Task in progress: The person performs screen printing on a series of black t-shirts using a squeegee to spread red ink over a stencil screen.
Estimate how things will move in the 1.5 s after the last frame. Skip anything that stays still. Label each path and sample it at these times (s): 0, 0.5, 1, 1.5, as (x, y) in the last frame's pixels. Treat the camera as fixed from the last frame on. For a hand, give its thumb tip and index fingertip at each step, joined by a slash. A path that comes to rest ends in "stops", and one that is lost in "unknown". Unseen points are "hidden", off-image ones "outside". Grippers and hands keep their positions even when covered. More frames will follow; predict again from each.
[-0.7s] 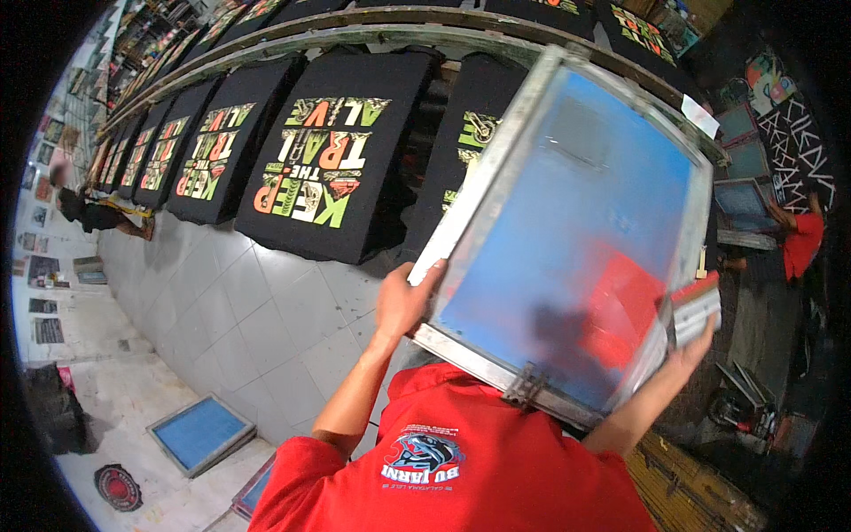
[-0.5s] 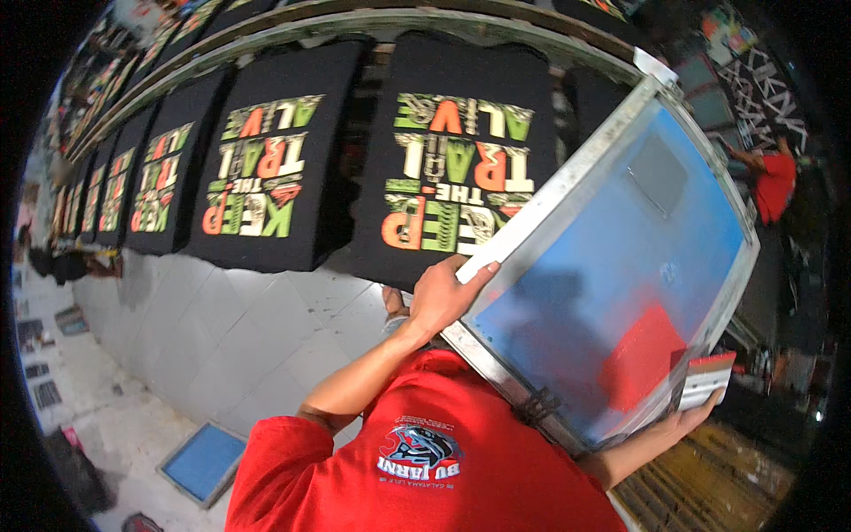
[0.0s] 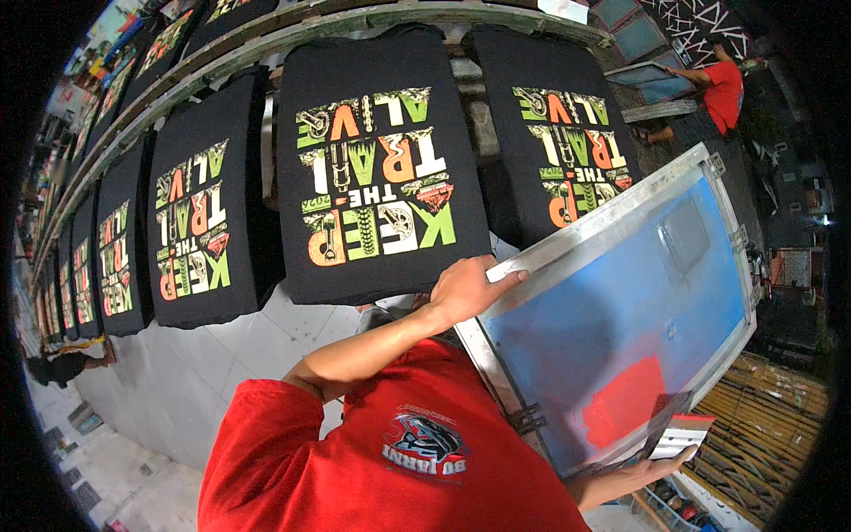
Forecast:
blue printing screen with metal frame: (614, 317) (594, 264) (400, 194) (217, 340)
metal squeegee with red ink: (679, 436) (690, 373) (554, 188) (229, 280)
left hand: (523, 277)/(496, 275) (471, 265)/(447, 271) (251, 329)/(267, 343) (215, 461)/(226, 454)
right hand: (693, 444)/(690, 430) (708, 382)/(702, 365) (581, 181)/(564, 170) (223, 260)/(235, 260)

